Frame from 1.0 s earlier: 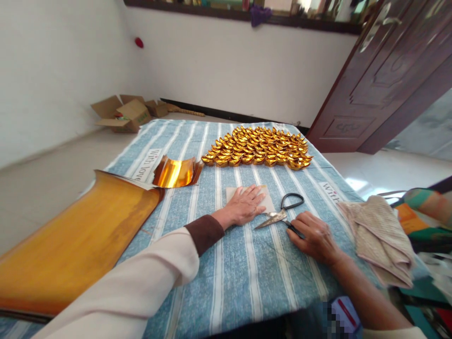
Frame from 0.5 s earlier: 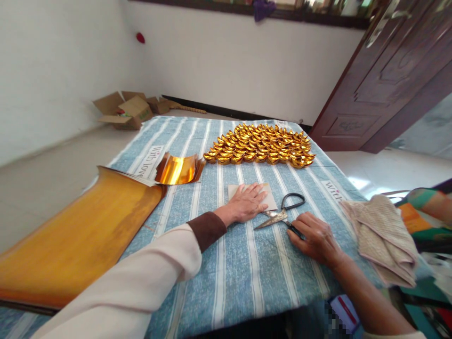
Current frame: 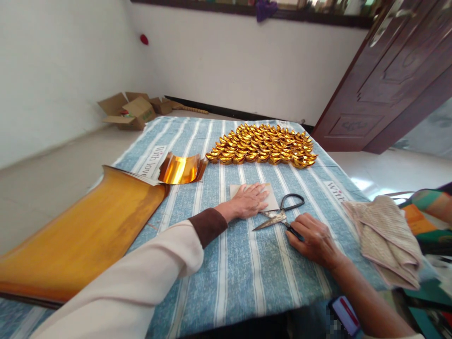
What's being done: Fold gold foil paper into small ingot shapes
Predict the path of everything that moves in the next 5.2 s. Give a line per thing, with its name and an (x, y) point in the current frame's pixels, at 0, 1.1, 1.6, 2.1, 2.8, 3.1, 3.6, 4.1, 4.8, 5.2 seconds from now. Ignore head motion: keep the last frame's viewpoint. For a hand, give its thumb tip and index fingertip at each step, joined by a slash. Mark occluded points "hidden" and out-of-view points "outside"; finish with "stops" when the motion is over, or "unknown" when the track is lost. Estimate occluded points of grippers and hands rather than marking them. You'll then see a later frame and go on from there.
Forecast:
black-handled scissors: (282, 217) (278, 217) (273, 216) (268, 218) (259, 217) (260, 219) (320, 198) stops
small white-backed gold foil sheet: (255, 198) (255, 198) (255, 198) (255, 198) (255, 198) (255, 198) (255, 198) (254, 198) (251, 198) (243, 198)
left hand: (268, 205)/(269, 194) (262, 203)/(269, 194) (263, 203)/(269, 195) (263, 203)/(269, 195) (263, 204)/(269, 195) (262, 203)/(268, 195) (260, 203)/(266, 195) (257, 216)/(254, 201) (241, 182)/(237, 193) (246, 182)/(242, 180)
right hand: (289, 229)/(294, 236) (286, 232)/(290, 237) (280, 231)/(284, 237) (277, 231)/(281, 238) (269, 232)/(274, 238) (269, 235)/(273, 241) (316, 205)/(321, 208) (280, 212)/(279, 200) (263, 198)/(259, 188) (266, 193)/(261, 185)

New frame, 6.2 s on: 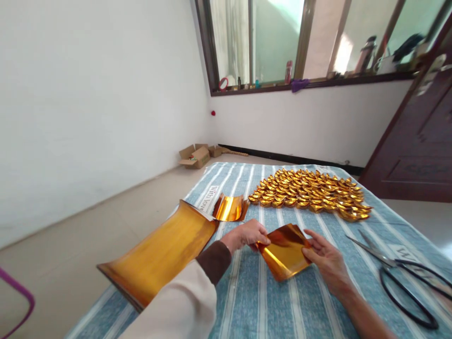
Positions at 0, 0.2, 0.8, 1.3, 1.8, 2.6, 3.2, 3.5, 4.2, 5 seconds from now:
small white-backed gold foil sheet: (286, 251) (266, 244) (229, 207) (230, 206) (231, 203) (295, 236) (292, 250) (287, 243) (282, 236) (282, 268)
left hand: (268, 244)/(265, 246) (252, 239)/(247, 239) (226, 200)/(223, 197) (225, 197)/(223, 192) (224, 190)/(222, 193) (275, 232)/(279, 233) (279, 241)/(277, 244) (274, 236)/(269, 244) (270, 233)/(265, 215) (259, 274)/(271, 259)
right hand: (302, 247)/(302, 231) (297, 250)/(295, 238) (283, 243)/(280, 240) (283, 245)/(280, 240) (283, 245)/(279, 240) (296, 243)/(294, 245) (294, 246)/(290, 244) (295, 246)/(292, 249) (308, 243)/(297, 238) (311, 275)/(301, 277)

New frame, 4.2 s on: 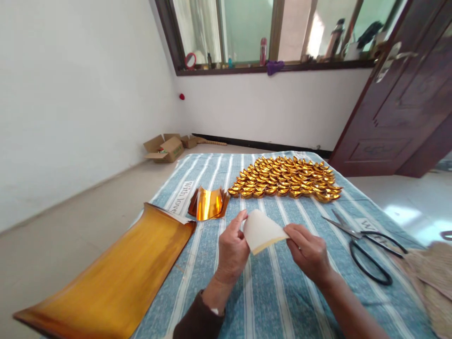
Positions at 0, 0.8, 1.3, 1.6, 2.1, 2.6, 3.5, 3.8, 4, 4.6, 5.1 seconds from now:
small white-backed gold foil sheet: (265, 232) (267, 262) (267, 252) (265, 250) stops
left hand: (252, 231)/(246, 211) (243, 274)/(255, 256) (251, 264)/(255, 271) (249, 247)/(251, 242) (282, 299)/(281, 265) (285, 307)/(281, 263) (286, 306)/(281, 261) (284, 304)/(281, 260) (285, 304)/(281, 260) (283, 300)/(282, 260) (274, 298)/(277, 258)
right hand: (290, 235)/(280, 232) (295, 266)/(285, 269) (286, 267)/(284, 268) (283, 253)/(282, 245) (284, 250)/(282, 238) (286, 250)/(281, 247) (284, 251)/(278, 251) (285, 253)/(278, 250) (285, 253)/(279, 250) (283, 253)/(279, 250) (281, 252)/(278, 254)

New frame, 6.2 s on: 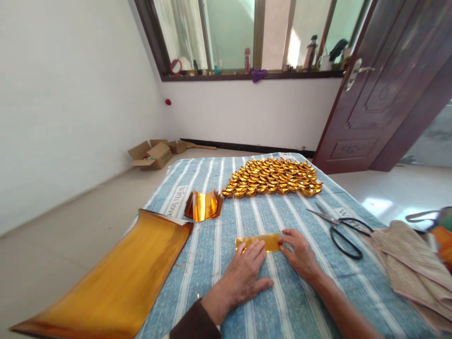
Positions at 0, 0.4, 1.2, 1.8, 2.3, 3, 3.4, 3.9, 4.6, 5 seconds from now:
small white-backed gold foil sheet: (260, 244) (259, 244) (256, 246) (254, 246) (254, 246) (259, 240) (262, 237) (265, 237) (268, 235) (268, 234)
left hand: (275, 285)/(270, 253) (273, 287)/(271, 252) (253, 280)/(256, 258) (237, 276)/(242, 261) (236, 264)/(241, 259) (249, 257)/(248, 255) (252, 254)/(249, 254) (251, 254)/(251, 256) (255, 251)/(255, 258) (253, 247)/(252, 255)
right hand: (285, 246)/(279, 242) (272, 246)/(267, 251) (270, 249)/(268, 253) (270, 249)/(269, 253) (268, 250)/(269, 255) (270, 243)/(272, 250) (256, 252)/(259, 255) (262, 254)/(265, 262) (264, 248)/(266, 258) (264, 245)/(266, 253)

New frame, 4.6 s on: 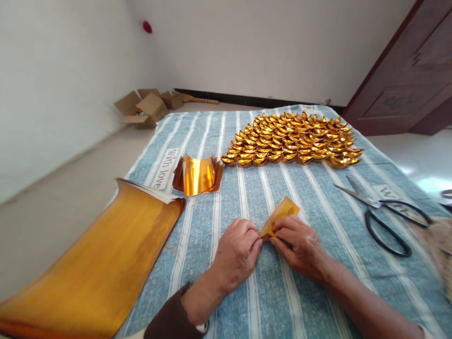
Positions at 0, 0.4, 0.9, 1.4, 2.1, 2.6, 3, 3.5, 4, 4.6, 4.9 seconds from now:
left hand: (260, 238)/(260, 245) (258, 233)/(256, 242) (261, 236)/(265, 237) (259, 235)/(261, 236) (258, 233)/(260, 236) (280, 272)/(283, 249) (280, 273)/(277, 244) (280, 273)/(276, 243) (279, 274)/(276, 243) (290, 276)/(278, 244) (289, 275)/(278, 243)
right hand: (273, 237)/(274, 246) (273, 231)/(274, 238) (272, 229)/(274, 238) (277, 235)/(279, 243) (277, 229)/(277, 241) stops

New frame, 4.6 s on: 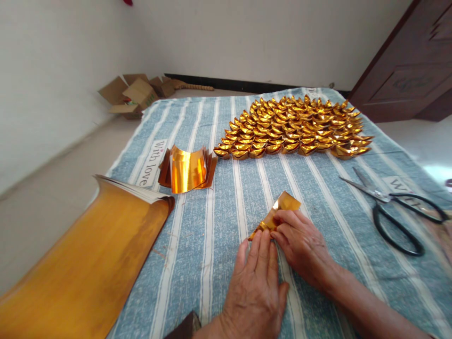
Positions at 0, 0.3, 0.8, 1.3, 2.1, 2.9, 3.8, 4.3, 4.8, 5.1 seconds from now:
small white-backed gold foil sheet: (275, 216) (276, 215) (276, 216) (276, 217) (277, 226) (275, 227) (275, 225) stops
left hand: (291, 281)/(277, 246) (290, 280)/(277, 244) (290, 280)/(277, 243) (288, 280)/(277, 243) (286, 280)/(280, 245) (274, 287)/(270, 244) (276, 288)/(264, 244) stops
right hand: (275, 228)/(274, 241) (275, 228)/(274, 240) (276, 230)/(276, 244) (276, 233)/(276, 243) (277, 265)/(261, 250) (276, 270)/(262, 251) (278, 262)/(265, 248) (284, 252)/(272, 239) (284, 253)/(270, 241) (281, 256)/(268, 245)

